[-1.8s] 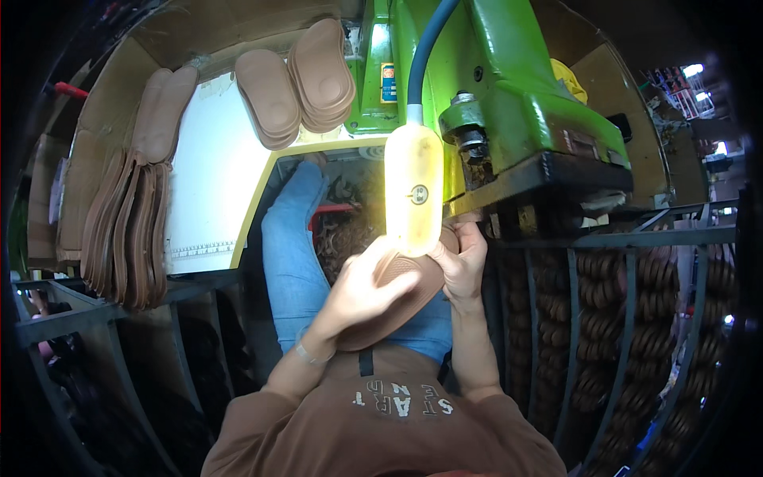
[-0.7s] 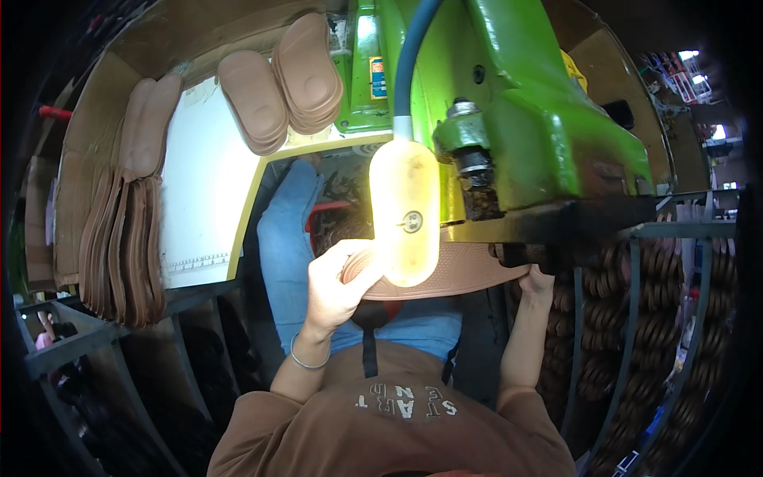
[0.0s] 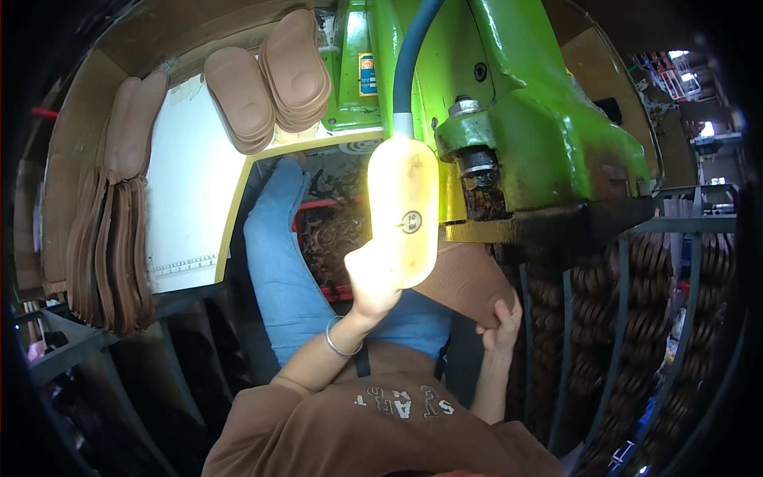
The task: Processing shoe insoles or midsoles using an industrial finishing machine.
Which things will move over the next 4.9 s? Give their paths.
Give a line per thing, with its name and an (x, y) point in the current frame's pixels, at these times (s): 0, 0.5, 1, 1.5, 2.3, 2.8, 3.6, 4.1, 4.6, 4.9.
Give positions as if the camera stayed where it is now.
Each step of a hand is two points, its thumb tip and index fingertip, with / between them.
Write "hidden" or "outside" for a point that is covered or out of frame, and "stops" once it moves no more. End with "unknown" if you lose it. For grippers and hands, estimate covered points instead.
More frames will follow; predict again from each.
brown shoe insole: (459, 280) (404, 283) (365, 289) (420, 286) (243, 88) stops
brown shoe insole: (139, 123) (139, 123) (139, 123) (139, 123) (144, 112) (173, 147) (431, 290) (429, 298) (423, 297) (437, 297)
left hand: (409, 253)/(407, 244) (341, 251)/(333, 235) (318, 309)/(306, 305) (422, 283)/(411, 252) (164, 135)/(137, 128) (198, 206)/(167, 183) (459, 266)/(453, 255) (427, 277)/(401, 234) (433, 254)/(427, 240) (428, 271)/(419, 246)
right hand: (500, 299)/(499, 286) (489, 237)/(486, 226) (409, 250)/(422, 212) (433, 250)/(461, 239) (271, 138)/(262, 138) (341, 203)/(322, 211) (398, 334)/(397, 310) (416, 350)/(412, 331) (392, 352)/(386, 334) (438, 346)/(441, 325)

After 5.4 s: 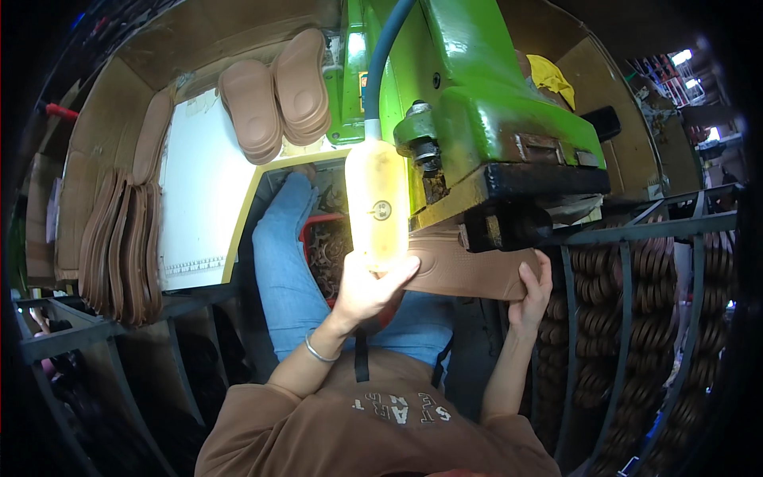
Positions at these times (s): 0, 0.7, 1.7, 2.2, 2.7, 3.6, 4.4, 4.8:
brown shoe insole: (459, 270) (362, 292) (456, 292) (407, 287) (379, 303) (405, 305) (435, 267) (350, 272)
left hand: (413, 268)/(407, 246) (306, 314)/(308, 298) (413, 272)/(411, 272) (427, 255)/(412, 250) (379, 259)/(376, 254) (412, 259)/(404, 244) (374, 256)/(373, 238) (275, 263)/(272, 257)
right hand: (524, 266)/(532, 252) (447, 257)/(452, 230) (513, 316)/(514, 301) (453, 265)/(458, 244) (410, 255)/(415, 261) (422, 268)/(428, 256) (519, 241)/(522, 222) (423, 247)/(434, 226)

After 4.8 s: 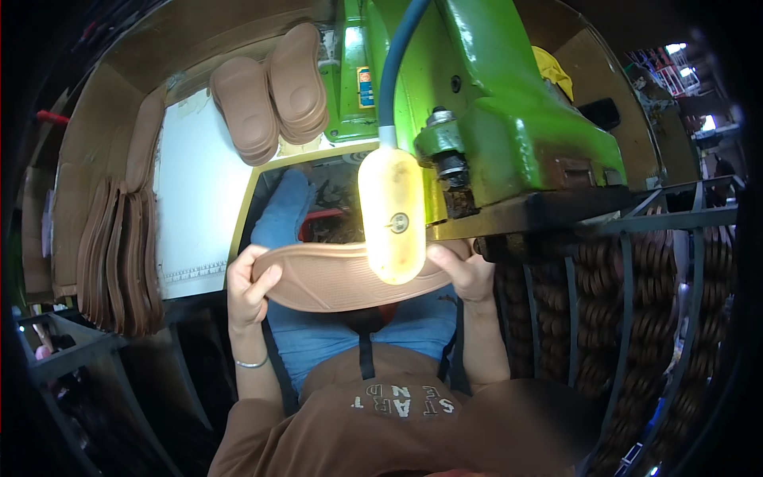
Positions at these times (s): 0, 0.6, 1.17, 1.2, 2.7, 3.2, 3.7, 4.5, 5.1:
brown shoe insole: (358, 277) (423, 267) (444, 260) (445, 259) (277, 226) (296, 66) stops
brown shoe insole: hidden hidden hidden hidden hidden (91, 244) (87, 290) (427, 290) (464, 288)
left hand: (278, 267)/(274, 261) (386, 264)/(374, 254) (394, 250)/(387, 238) (398, 249)/(392, 236) (159, 266)/(145, 259) (95, 269)/(81, 273) (107, 329)/(91, 321) (453, 267)/(445, 253) (431, 257)/(431, 245)
right hand: (430, 247)/(440, 225) (497, 234)/(502, 222) (518, 230)/(521, 219) (527, 227)/(529, 216) (371, 240)/(361, 237) (304, 107)/(324, 105) (309, 236)/(298, 242) (408, 336)/(407, 319) (512, 312)/(518, 298)

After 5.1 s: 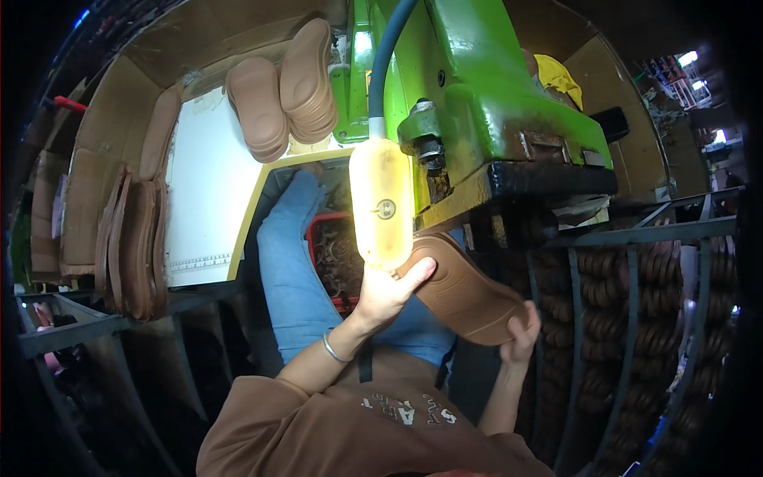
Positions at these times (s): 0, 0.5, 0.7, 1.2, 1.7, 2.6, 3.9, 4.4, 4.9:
brown shoe insole: (463, 292) (438, 261) (392, 267) (374, 293) (432, 304) (389, 278) (364, 282) (397, 300) (226, 116)
left hand: (429, 258)/(430, 247) (384, 260)/(386, 239) (335, 260)/(334, 242) (328, 323)/(330, 305) (430, 258)/(432, 253) (330, 274)/(326, 253) (294, 281)/(292, 278) (395, 349)/(393, 334) (115, 282)/(91, 287)
right hand: (512, 319)/(518, 306) (530, 227)/(538, 205) (499, 234)/(503, 211) (418, 244)/(431, 224) (408, 367)/(408, 345) (500, 241)/(495, 231) (438, 252)/(444, 221) (409, 259)/(428, 239) (298, 168)/(279, 164)

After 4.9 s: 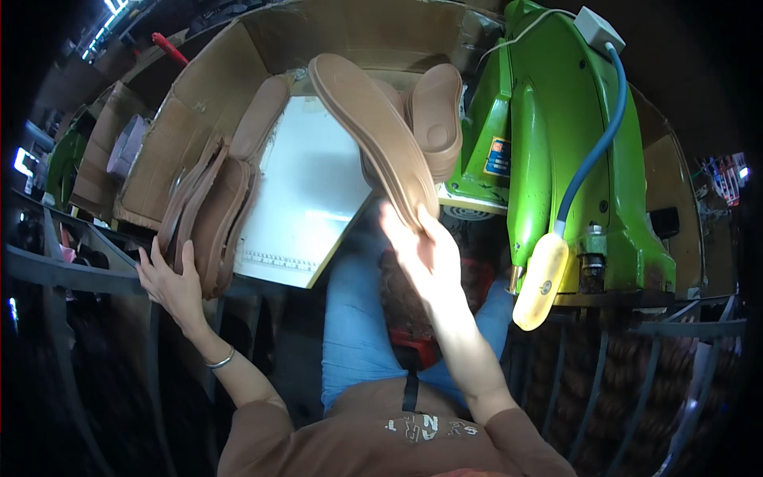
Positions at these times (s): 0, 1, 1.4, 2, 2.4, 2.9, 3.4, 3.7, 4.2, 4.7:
brown shoe insole: (376, 134) (378, 118) stops
brown shoe insole: (185, 200) (370, 278) (478, 346) (504, 353) (498, 329) (437, 333) (479, 344) (473, 340) (468, 344) (517, 355)
left hand: (184, 244)/(152, 237) (332, 348)/(302, 334) (497, 339)/(498, 316) (501, 319)/(501, 312) (469, 303)/(468, 286) (381, 336)/(381, 327) (518, 330)/(511, 315) (487, 318)/(484, 304) (490, 315)/(492, 303) (492, 329)/(493, 303)
right hand: (428, 208)/(406, 196) (477, 294)/(435, 284) (462, 385)/(469, 364) (515, 390)/(526, 371) (564, 331)/(572, 318) (507, 314)/(519, 298) (541, 325)/(547, 317) (535, 321)/(549, 308) (494, 325)/(510, 303) (558, 382)/(564, 370)

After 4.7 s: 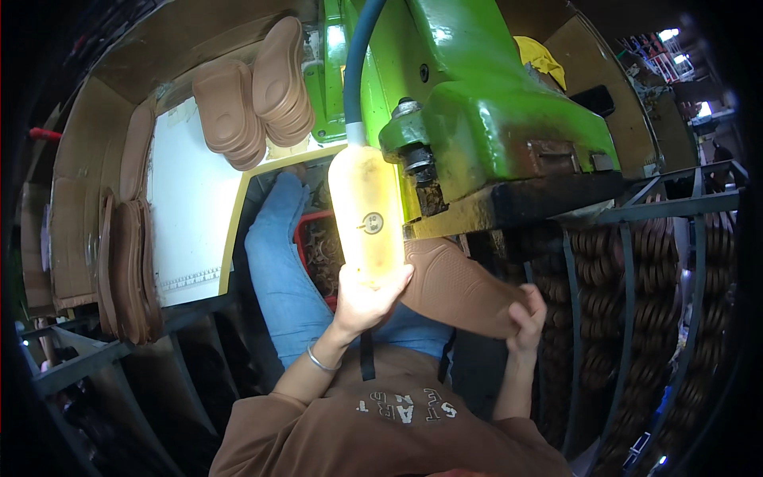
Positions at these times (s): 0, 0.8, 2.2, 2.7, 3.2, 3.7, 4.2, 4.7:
brown shoe insole: (459, 287) (340, 281) (410, 270) (325, 293) (233, 90) (246, 74) stops
brown shoe insole: (137, 149) (137, 149) (137, 149) (137, 149) (137, 149) (132, 149) (128, 146) (368, 296)
left hand: (405, 275)/(395, 246) (269, 279)/(259, 268) (340, 280)/(334, 248) (290, 341)/(281, 329) (239, 152)/(236, 140) (147, 147)/(126, 152) (162, 190)/(121, 191) (335, 320)/(301, 267)
right hand: (514, 306)/(518, 289) (406, 256)/(416, 229) (497, 237)/(503, 218) (379, 247)/(390, 220) (309, 277)/(312, 261) (341, 266)/(345, 260) (333, 280)/(335, 277) (436, 280)/(435, 261)

